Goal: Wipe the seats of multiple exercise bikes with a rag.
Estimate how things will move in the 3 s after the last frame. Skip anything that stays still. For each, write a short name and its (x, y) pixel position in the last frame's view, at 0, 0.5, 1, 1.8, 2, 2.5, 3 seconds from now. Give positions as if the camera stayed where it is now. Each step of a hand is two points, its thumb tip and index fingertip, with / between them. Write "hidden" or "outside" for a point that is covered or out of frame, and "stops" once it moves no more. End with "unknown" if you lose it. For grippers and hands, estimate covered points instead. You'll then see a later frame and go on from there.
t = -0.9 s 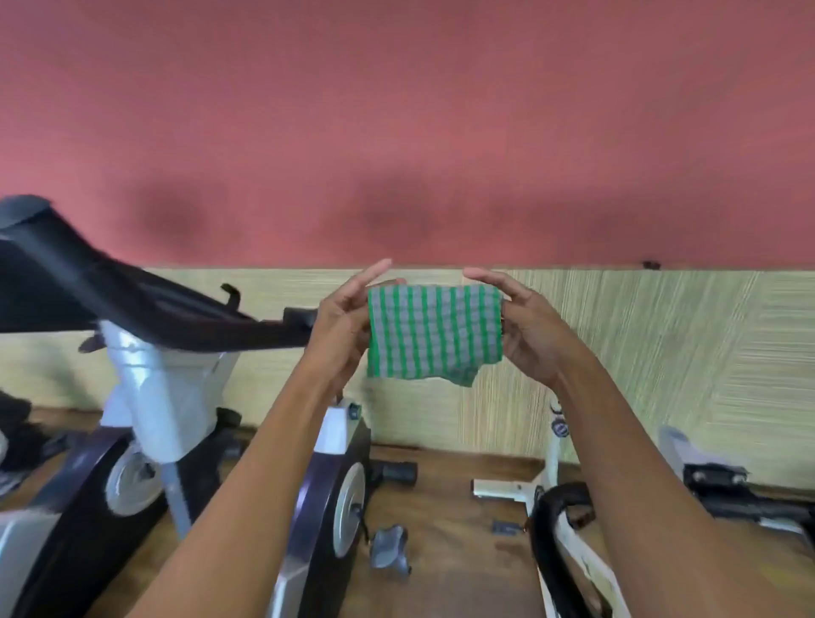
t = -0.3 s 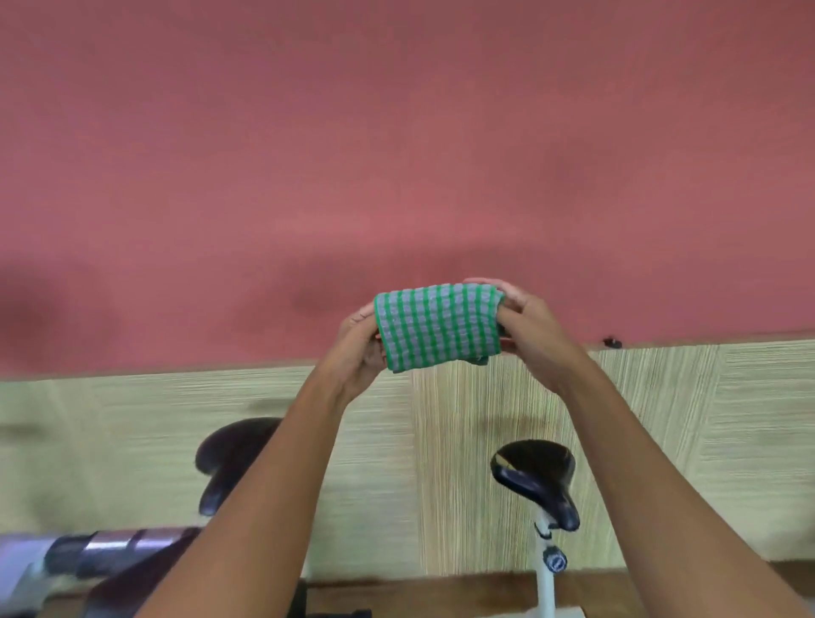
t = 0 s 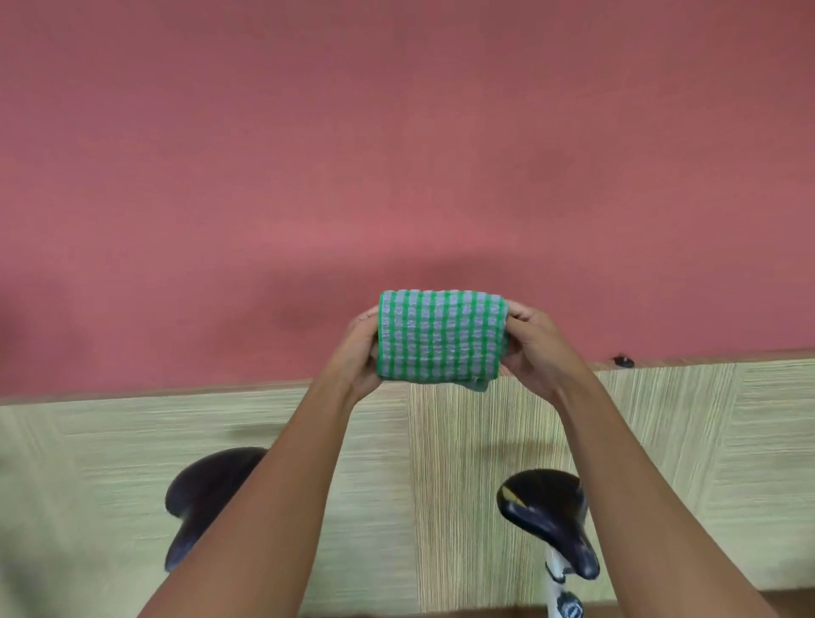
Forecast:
green checkered rag: (441, 336) (447, 298) (442, 306) (418, 378) stops
left hand: (405, 310)/(418, 307) (425, 281)/(433, 279) (430, 301)/(424, 292) (399, 372)/(401, 368) (395, 366)/(394, 369) (391, 372)/(390, 364) (395, 375)/(400, 374)
right hand: (484, 318)/(465, 308) (474, 281)/(454, 287) (450, 300)/(450, 294) (435, 369)/(433, 367) (427, 363)/(434, 360) (426, 368)/(423, 363) (424, 371)/(417, 365)

